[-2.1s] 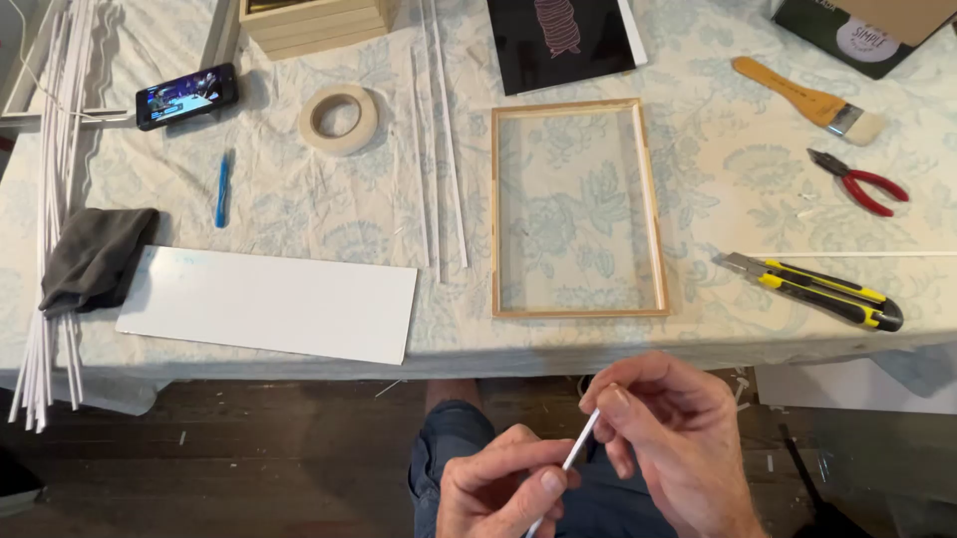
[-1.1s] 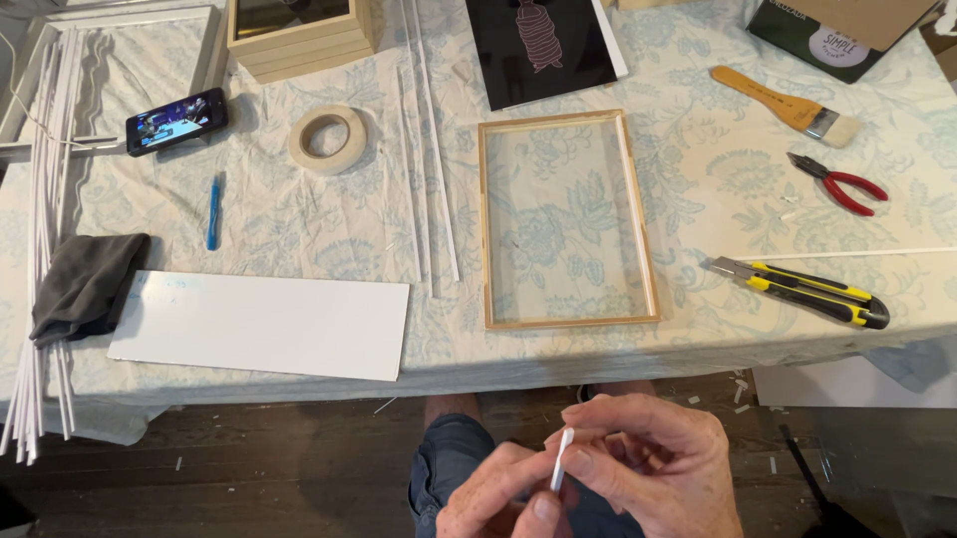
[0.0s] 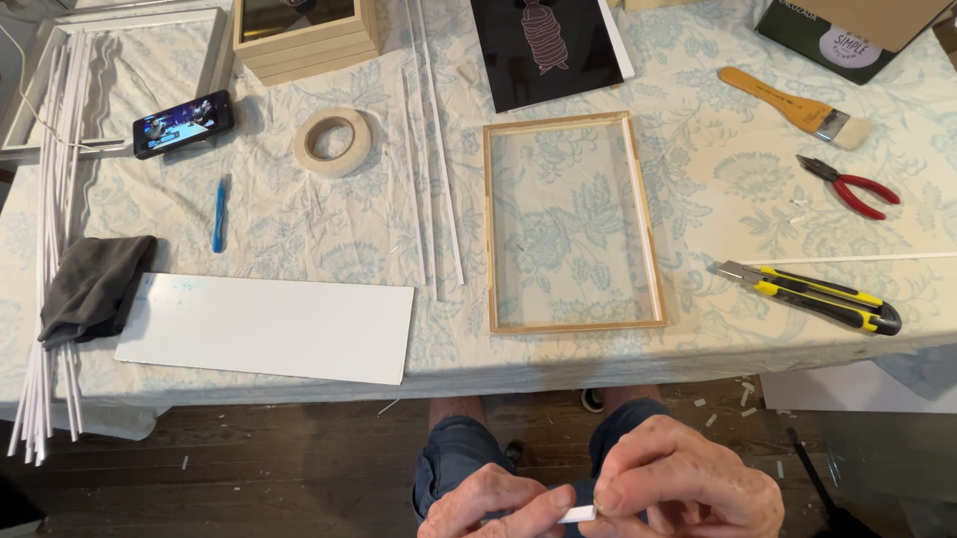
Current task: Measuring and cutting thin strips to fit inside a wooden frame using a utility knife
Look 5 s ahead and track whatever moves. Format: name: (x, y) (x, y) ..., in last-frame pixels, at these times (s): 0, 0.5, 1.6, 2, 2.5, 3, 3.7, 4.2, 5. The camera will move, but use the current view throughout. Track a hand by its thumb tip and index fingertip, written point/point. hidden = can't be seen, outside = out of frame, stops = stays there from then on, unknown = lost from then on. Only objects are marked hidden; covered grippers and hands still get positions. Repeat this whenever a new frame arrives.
thin white strip: (577, 514) (575, 512) (569, 496) (575, 488) (475, 419) (495, 405) (513, 415) (576, 452) (646, 435)
left hand: (553, 521)/(564, 475) (550, 504)/(558, 470) (440, 528)/(439, 520) (570, 522)/(589, 472) (445, 342)/(463, 315) (470, 376)/(520, 343) (502, 361)/(555, 339) (601, 405)/(645, 413) (595, 419)/(637, 425)
right hand: (580, 527)/(607, 502) (580, 517)/(604, 502) (588, 528)/(585, 490) (579, 499)/(583, 477) outside outside outside/(529, 534) (543, 537)/(497, 534) (544, 537)/(517, 511)

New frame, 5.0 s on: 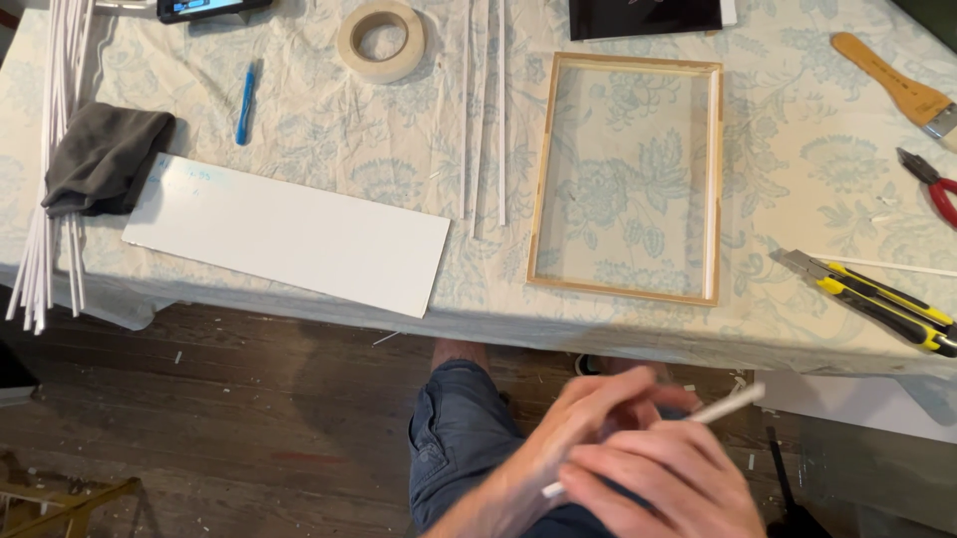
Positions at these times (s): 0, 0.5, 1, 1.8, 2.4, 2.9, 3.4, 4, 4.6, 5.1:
thin white strip: (710, 414) (608, 423) (615, 439) (622, 454) (627, 466) (631, 494) (629, 498) (625, 483) (618, 472) (621, 470)
left hand: (643, 387)/(683, 401) (602, 428)/(615, 418) (609, 438)/(619, 434) (619, 458)/(628, 453) (626, 472)/(634, 462) (640, 493)/(641, 479) (638, 495)/(639, 479) (632, 488)/(632, 475) (625, 481)/(628, 467) (609, 467)/(622, 454)
right hand: (589, 500)/(559, 468) (617, 443)/(614, 423) (613, 460)/(633, 442) (623, 453)/(633, 442) (632, 475)/(650, 479) (638, 501)/(659, 528) (635, 505)/(644, 531) (625, 503)/(644, 490) (627, 494)/(634, 479) (619, 474)/(637, 442)

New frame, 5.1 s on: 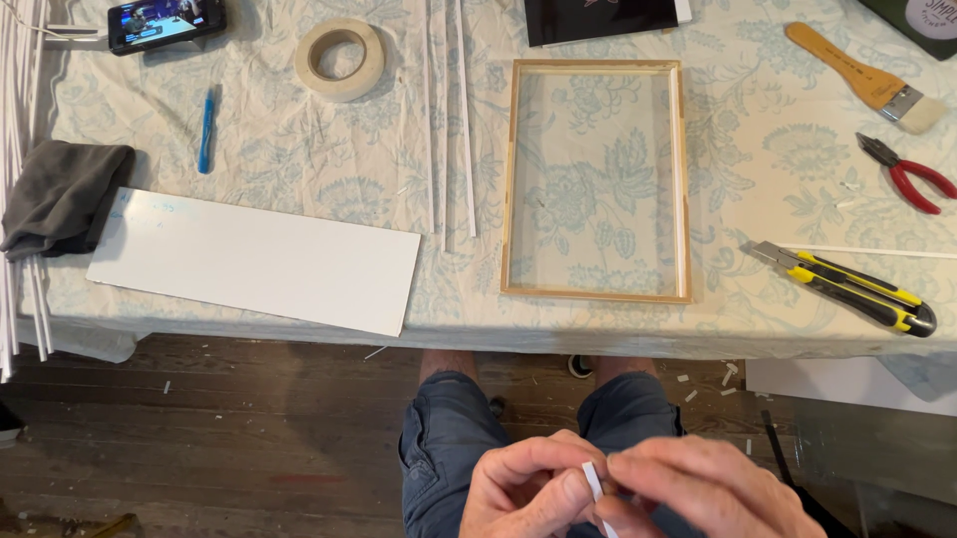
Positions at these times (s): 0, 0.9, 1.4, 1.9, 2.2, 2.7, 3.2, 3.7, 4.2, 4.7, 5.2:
thin white strip: (595, 486) (582, 505) (600, 478) (596, 500) (595, 500) (594, 499) (592, 499) (596, 498) (598, 501) (607, 488) (611, 492)
left hand: (585, 483)/(598, 468) (581, 468)/(604, 464) (589, 484)/(606, 468) (590, 481)/(610, 472) (594, 487)/(611, 472) (596, 487)/(615, 466) (588, 470)/(608, 458) (588, 462)/(611, 456) (596, 486)/(612, 471) (592, 489)/(609, 477) (594, 495)/(610, 481)
right hand: (594, 490)/(607, 458) (590, 467)/(590, 450) (599, 464)/(589, 446) (602, 486)/(589, 450) (604, 474)/(594, 453) (594, 474)/(592, 456) (610, 456)/(616, 442) (612, 456)/(621, 447) (619, 468)/(616, 466) (612, 479)/(612, 472) (616, 486)/(616, 475)

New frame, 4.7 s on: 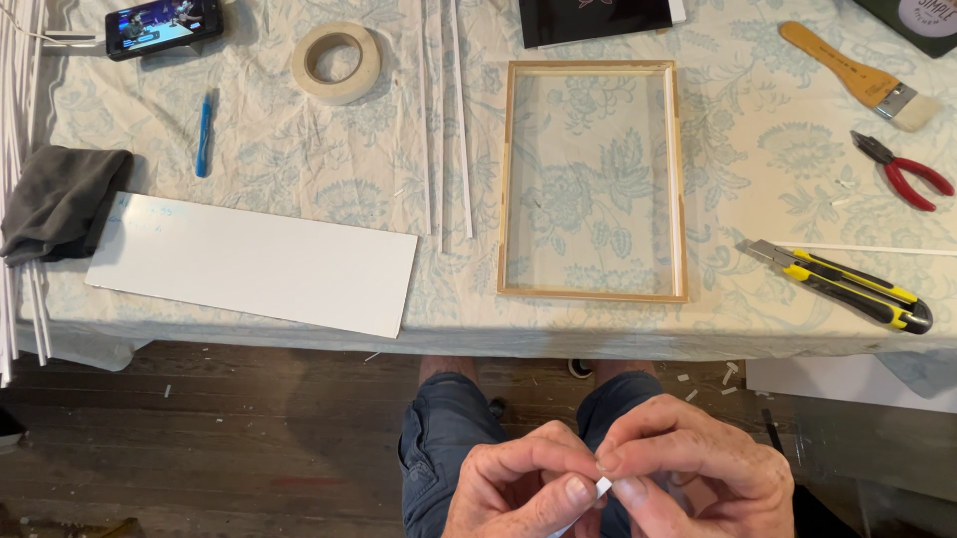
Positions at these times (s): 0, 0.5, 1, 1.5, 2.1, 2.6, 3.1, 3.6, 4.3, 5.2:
left hand: (587, 488)/(603, 476) (588, 494)/(604, 480) (592, 493)/(605, 479) (595, 491)/(601, 478) (596, 489)/(604, 479) (604, 490)/(605, 477) (601, 491)/(596, 478) (592, 480)/(585, 484) (579, 499)/(583, 486) (581, 494)/(579, 490)
right hand: (606, 478)/(605, 471) (610, 485)/(609, 474) (606, 485)/(607, 475) (608, 481)/(607, 475) (614, 476)/(608, 474) (615, 472)/(607, 468) (609, 468)/(606, 472) (600, 471)/(587, 476) (611, 472)/(593, 484) (599, 473)/(593, 495)

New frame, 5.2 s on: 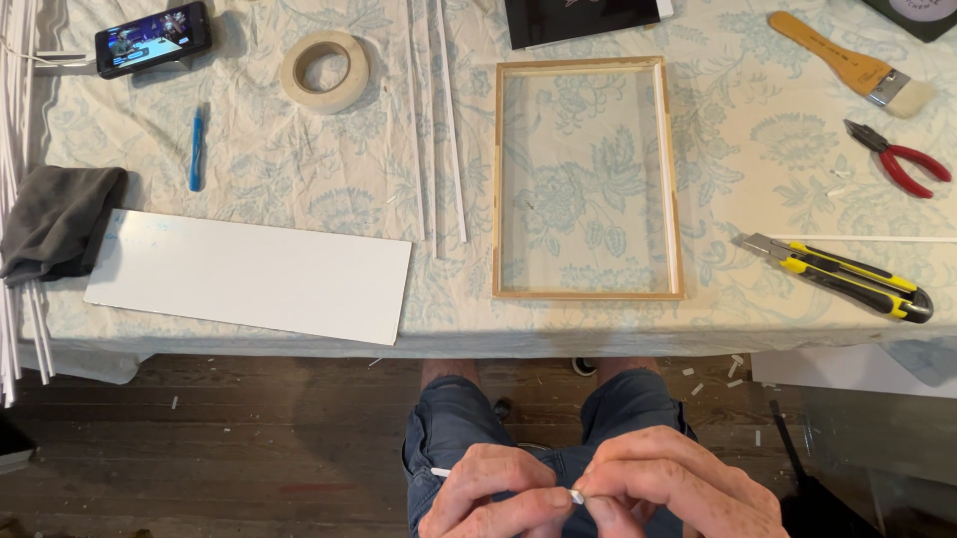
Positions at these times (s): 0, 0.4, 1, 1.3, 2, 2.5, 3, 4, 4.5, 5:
thin white strip: (576, 496) (575, 493) (577, 503) (568, 497) (436, 460) (566, 488) (570, 501) (585, 486) (590, 484) (588, 479)
left hand: (568, 498)/(566, 494) (555, 517)/(567, 493) (578, 492)/(571, 482) (566, 488)/(562, 481) (553, 494)/(573, 478) (566, 481)/(569, 473) (552, 485)/(577, 465) (586, 489)/(583, 476) (581, 494)/(589, 473) (585, 480)/(585, 464)
right hand: (586, 476)/(580, 498) (596, 468)/(581, 492) (592, 473)/(585, 504) (580, 483)/(579, 503) (601, 477)/(587, 498) (602, 465)/(593, 488) (585, 478)/(578, 464) (590, 465)/(588, 472) (594, 471)/(587, 464) (592, 458)/(583, 456)

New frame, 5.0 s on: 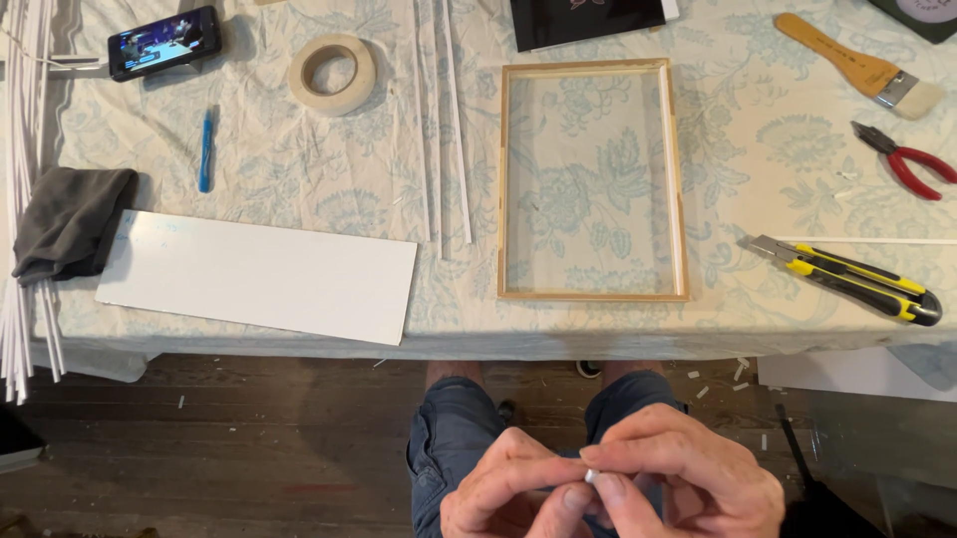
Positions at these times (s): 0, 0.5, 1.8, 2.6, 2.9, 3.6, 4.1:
thin white strip: (591, 475) (594, 455) (603, 466) (617, 493) stops
left hand: (588, 476)/(588, 460) (590, 465)/(592, 445) (608, 482)/(597, 446) (621, 503)/(622, 478) (627, 504)/(624, 481) (630, 503)/(621, 486) (628, 505)/(621, 489)
right hand: (595, 455)/(586, 453) (601, 445)/(592, 440) (611, 469)/(615, 453) (641, 518)/(623, 483) (637, 513)/(628, 491) (638, 508)/(621, 497) (637, 519)/(628, 505)

